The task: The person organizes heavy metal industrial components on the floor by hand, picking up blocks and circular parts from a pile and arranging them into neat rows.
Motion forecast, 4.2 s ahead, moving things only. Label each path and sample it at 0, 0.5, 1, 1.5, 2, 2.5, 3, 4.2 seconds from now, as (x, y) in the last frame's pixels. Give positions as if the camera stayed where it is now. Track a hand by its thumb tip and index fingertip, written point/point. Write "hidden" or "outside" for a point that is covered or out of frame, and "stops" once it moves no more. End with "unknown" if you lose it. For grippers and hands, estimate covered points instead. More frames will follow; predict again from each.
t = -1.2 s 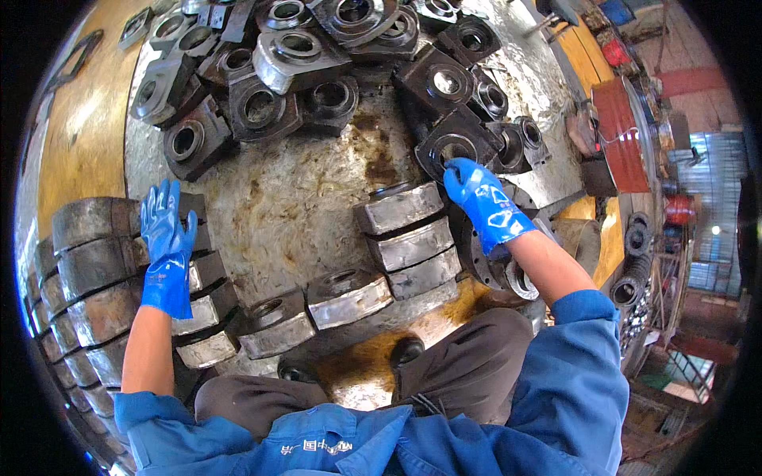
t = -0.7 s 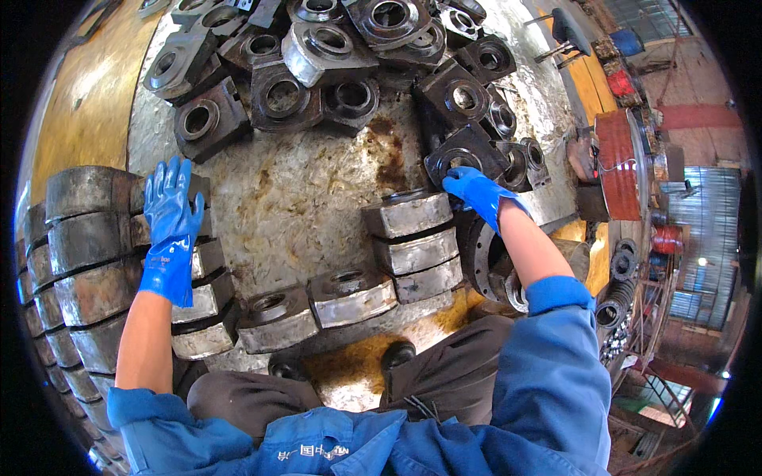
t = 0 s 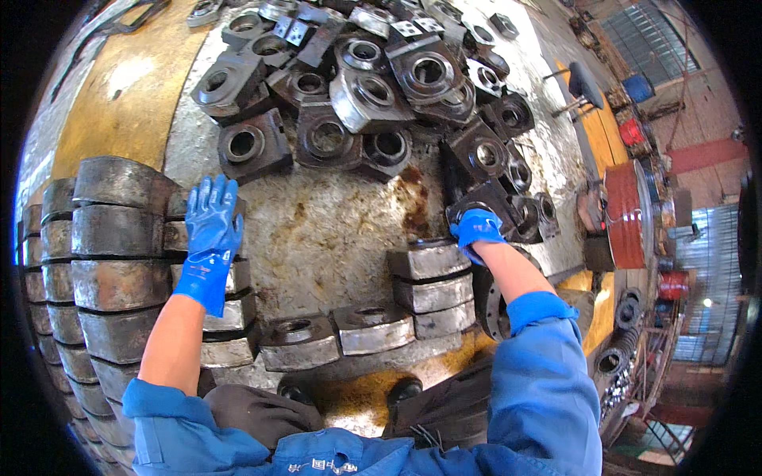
dark steel block with round bore: (481, 212) (471, 209) (474, 210) (475, 191) (421, 225) (429, 225) (424, 217) (429, 224)
left hand: (235, 217)/(231, 179) (229, 221)/(225, 183) (227, 217)/(225, 180) (229, 210)/(229, 174) (223, 215)/(224, 180) (225, 213)/(230, 177) (223, 214)/(227, 176) (213, 207)/(219, 172)
right hand: (454, 223)/(462, 216) (450, 221)/(449, 219) (444, 224)/(452, 225) (480, 166)/(473, 182) (409, 209)/(428, 200) (417, 203)/(428, 213) (405, 202)/(411, 194) (540, 327)/(541, 315)

